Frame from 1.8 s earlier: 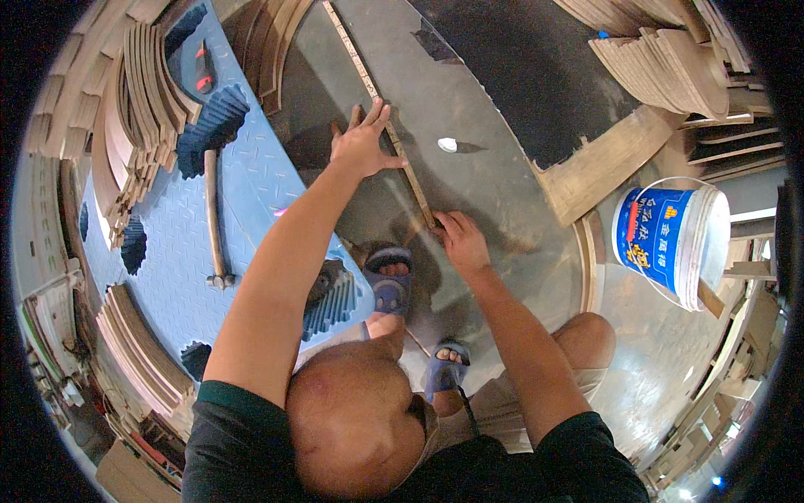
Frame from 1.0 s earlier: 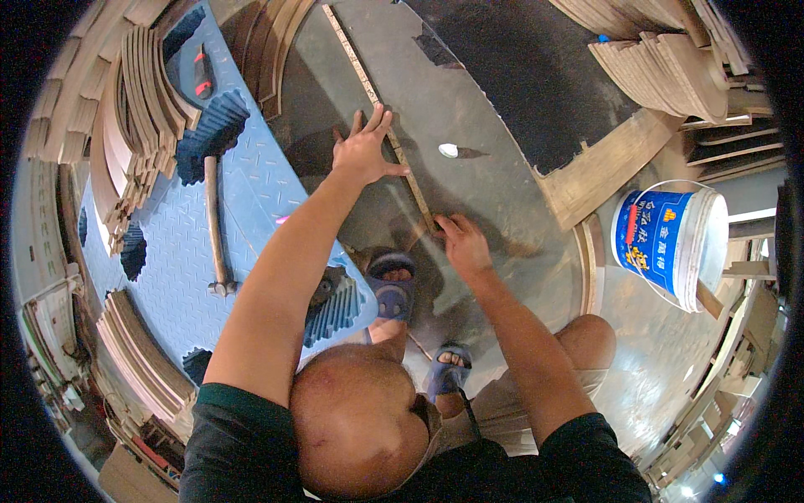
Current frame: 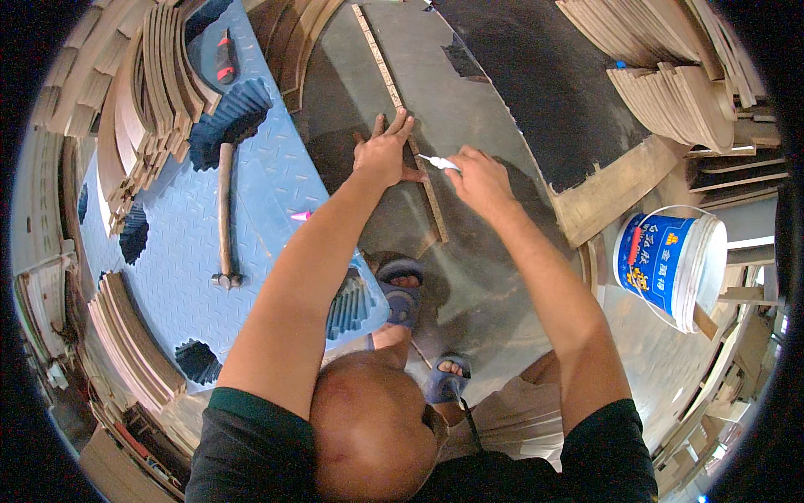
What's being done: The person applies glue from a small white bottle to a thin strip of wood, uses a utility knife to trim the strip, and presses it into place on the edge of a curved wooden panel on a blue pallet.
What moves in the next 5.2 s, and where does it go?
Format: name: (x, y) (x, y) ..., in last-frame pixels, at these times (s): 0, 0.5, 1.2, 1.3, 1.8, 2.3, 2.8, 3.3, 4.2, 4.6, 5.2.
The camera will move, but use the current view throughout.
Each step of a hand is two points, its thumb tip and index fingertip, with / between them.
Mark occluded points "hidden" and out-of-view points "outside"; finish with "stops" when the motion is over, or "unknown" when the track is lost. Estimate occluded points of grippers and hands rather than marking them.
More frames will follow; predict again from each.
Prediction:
small white glue bottle: (443, 163) (439, 165) (439, 160) (438, 158) (433, 152) stops
right hand: (450, 169)/(453, 163) (449, 171)/(447, 160) (440, 162)/(443, 156) (437, 161)/(441, 154) (427, 156)/(436, 149) stops

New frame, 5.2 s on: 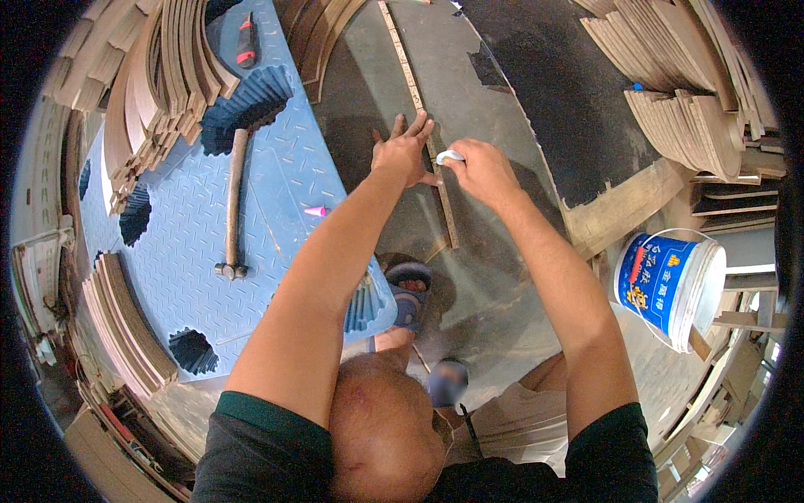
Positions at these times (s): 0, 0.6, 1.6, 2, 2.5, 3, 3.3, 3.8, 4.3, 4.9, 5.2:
small white glue bottle: (450, 156) (449, 154) (452, 156) (451, 157) (456, 157) (507, 201) (511, 204) (512, 208) (518, 202) (514, 209) (513, 208)
right hand: (449, 159)/(455, 153) (449, 159)/(454, 152) (451, 160)/(458, 155) (450, 160)/(457, 156) (455, 162)/(462, 158) (501, 205)/(511, 203) (506, 208)/(515, 205) (502, 216)/(513, 213) (510, 203)/(517, 203) (502, 210)/(517, 204) (475, 228)/(499, 218)

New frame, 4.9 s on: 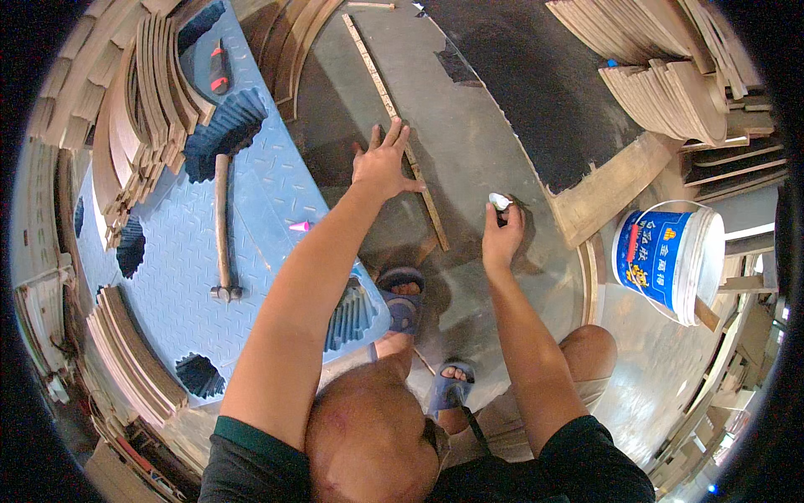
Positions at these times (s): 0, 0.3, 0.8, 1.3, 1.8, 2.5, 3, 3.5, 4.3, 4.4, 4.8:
small white glue bottle: (500, 202) (499, 201) (499, 201) (499, 201) (499, 201) (499, 201) (468, 188) (445, 179) stops
left hand: (420, 193)/(404, 126) (421, 184)/(406, 128) (393, 131)/(380, 123) (403, 131)/(390, 130) (404, 133)/(389, 127) (403, 139)/(400, 109) (411, 150)/(405, 117) unknown
right hand: (489, 205)/(504, 197) (464, 226)/(487, 213) (428, 214)/(436, 200) (434, 213)/(429, 215) (430, 217)/(439, 208) (489, 213)/(517, 205) (469, 195)/(471, 180) (450, 186)/(450, 174) stops

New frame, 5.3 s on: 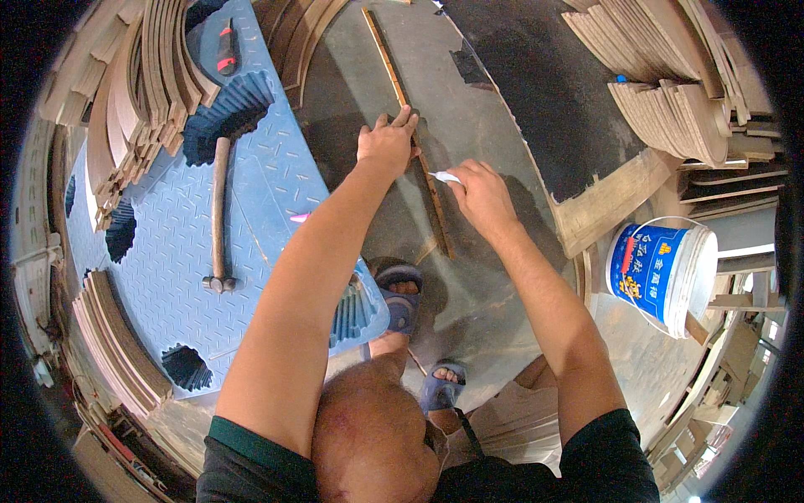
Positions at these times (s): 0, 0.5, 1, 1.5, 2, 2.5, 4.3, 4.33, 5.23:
small white glue bottle: (447, 177) (447, 177) (442, 176) (444, 175) (459, 173) (474, 188) (455, 179) stops
right hand: (453, 182)/(451, 175) (454, 182)/(452, 175) (451, 178)/(449, 173) (453, 177)/(451, 172) (460, 178)/(463, 168) (471, 192)/(476, 184) (462, 182)/(462, 178) (462, 183)/(461, 177) (467, 180)/(469, 176)

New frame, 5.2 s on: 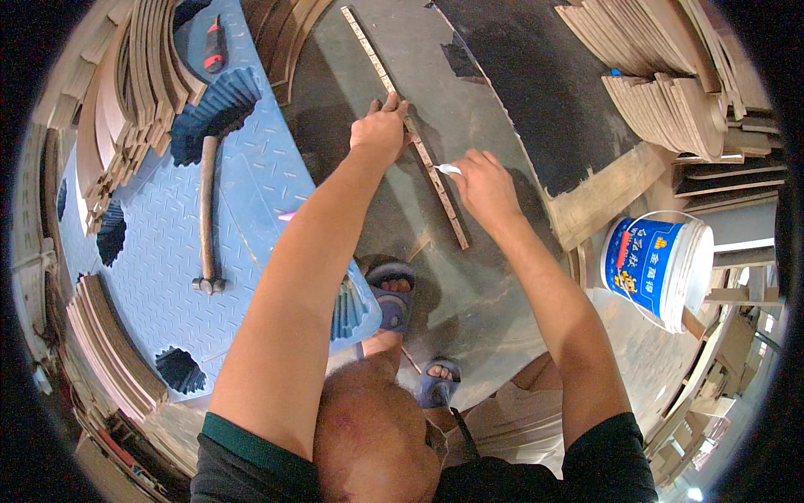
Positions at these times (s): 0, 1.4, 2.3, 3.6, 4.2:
small white glue bottle: (450, 170) (445, 171) (447, 174) (478, 181) (363, 212)
long thin wooden strip: (412, 130) (411, 128) (412, 129) (390, 124) (390, 124)
left hand: (412, 138)/(403, 102) (410, 137)/(403, 101) (413, 137)/(403, 101) (262, 219)/(256, 195) (309, 225)/(303, 205)
right hand: (458, 175)/(460, 171) (454, 173)/(456, 173) (456, 179)/(457, 178) (481, 189)/(473, 183) (370, 223)/(368, 205)

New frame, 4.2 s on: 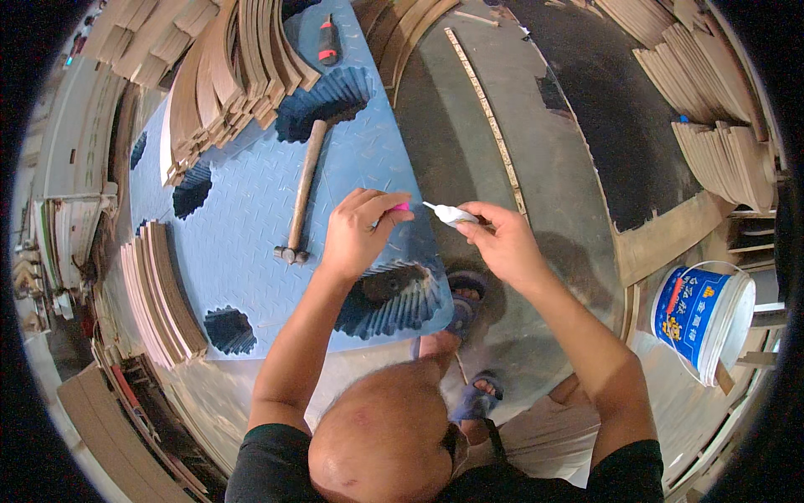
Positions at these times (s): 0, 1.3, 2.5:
small white glue bottle: (455, 216) (437, 227) (364, 214)
pink glue bottle cap: (401, 206) (414, 224) (354, 215)
left hand: (405, 218)/(403, 199) (410, 235)/(408, 221) (369, 233)/(359, 205)
right hand: (459, 227)/(460, 211) (439, 230)/(435, 219) (497, 156)/(508, 149)

